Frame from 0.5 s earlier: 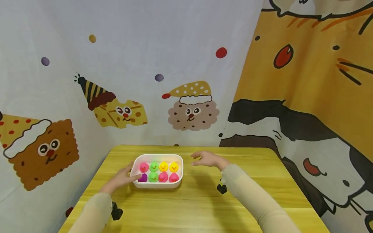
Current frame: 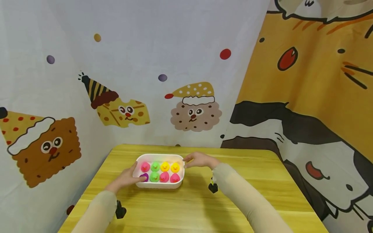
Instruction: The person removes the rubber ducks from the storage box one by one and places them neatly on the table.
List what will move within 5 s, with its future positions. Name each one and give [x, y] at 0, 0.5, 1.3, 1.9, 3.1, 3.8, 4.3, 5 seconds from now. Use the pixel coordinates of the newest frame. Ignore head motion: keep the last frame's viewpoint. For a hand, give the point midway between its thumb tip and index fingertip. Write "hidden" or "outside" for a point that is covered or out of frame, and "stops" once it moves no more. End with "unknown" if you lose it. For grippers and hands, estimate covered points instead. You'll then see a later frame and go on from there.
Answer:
pink rubber duck: [175, 178] [175, 178] [175, 178] [175, 178] [176, 178] [176, 176] [177, 171] [179, 165]
right hand: [185, 164] [179, 167] [175, 174] [174, 177] [177, 180] [177, 175] [176, 171] [179, 166]

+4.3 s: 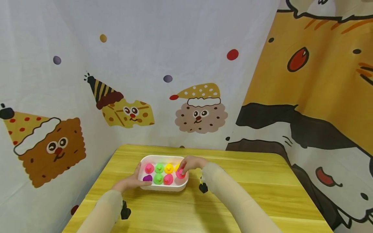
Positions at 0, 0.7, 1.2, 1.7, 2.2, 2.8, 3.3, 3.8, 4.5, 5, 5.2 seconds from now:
pink rubber duck: [181, 173] [183, 168] [188, 162] [195, 160] [199, 160] [202, 161] [203, 166] stops
right hand: [180, 174] [183, 168] [188, 163] [195, 160] [199, 160] [202, 162] [204, 166] [203, 167] [203, 170] [202, 168] [203, 166]

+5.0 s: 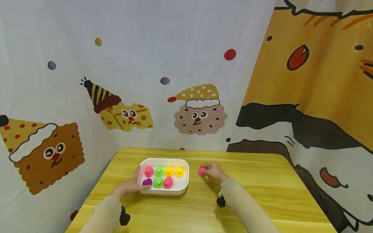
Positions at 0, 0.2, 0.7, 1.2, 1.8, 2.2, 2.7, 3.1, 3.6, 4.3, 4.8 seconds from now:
yellow rubber duck: [180, 172] [180, 172] [180, 172] [180, 172] [180, 172] [180, 172] [179, 172] [179, 172] [180, 172] [181, 168] [183, 164]
right hand: [203, 170] [203, 168] [198, 161] [184, 163] [180, 168] [178, 169] [179, 171] [179, 172] [179, 172] [180, 168] [183, 164]

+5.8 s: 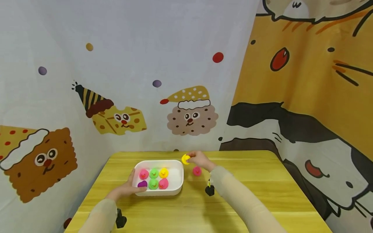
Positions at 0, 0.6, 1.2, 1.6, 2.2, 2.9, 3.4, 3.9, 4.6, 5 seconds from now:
yellow rubber duck: [186, 159] [194, 158] [202, 158] [207, 160] [210, 164] [209, 168] stops
right hand: [187, 159] [195, 158] [203, 158] [208, 160] [212, 165] [211, 168] [211, 170] [210, 171] [204, 163] [184, 162]

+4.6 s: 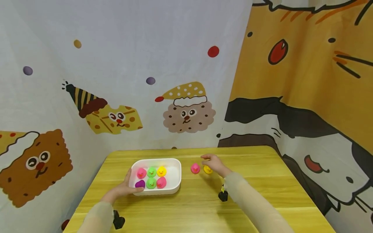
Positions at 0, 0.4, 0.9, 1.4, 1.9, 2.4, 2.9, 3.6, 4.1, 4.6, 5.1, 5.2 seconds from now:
pink rubber duck: [161, 183] [161, 183] [161, 183] [161, 183] [161, 183] [161, 184] [161, 184] [161, 183] [160, 179] [161, 174] [165, 170] [165, 169]
right hand: [202, 161] [181, 161] [165, 169] [160, 178] [159, 181] [159, 182] [159, 184] [159, 183] [159, 179] [160, 174] [163, 170] [164, 169]

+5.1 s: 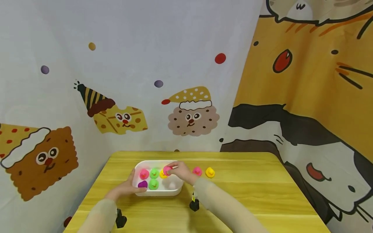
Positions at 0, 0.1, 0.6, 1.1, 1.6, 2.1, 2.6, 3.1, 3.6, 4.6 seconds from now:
pink rubber duck: [168, 171] [169, 170] [178, 163] [190, 161] [201, 161] [211, 161] [218, 165] [221, 170] stops
right hand: [167, 171] [167, 170] [178, 163] [190, 161] [201, 161] [212, 161] [219, 164] [223, 169] stops

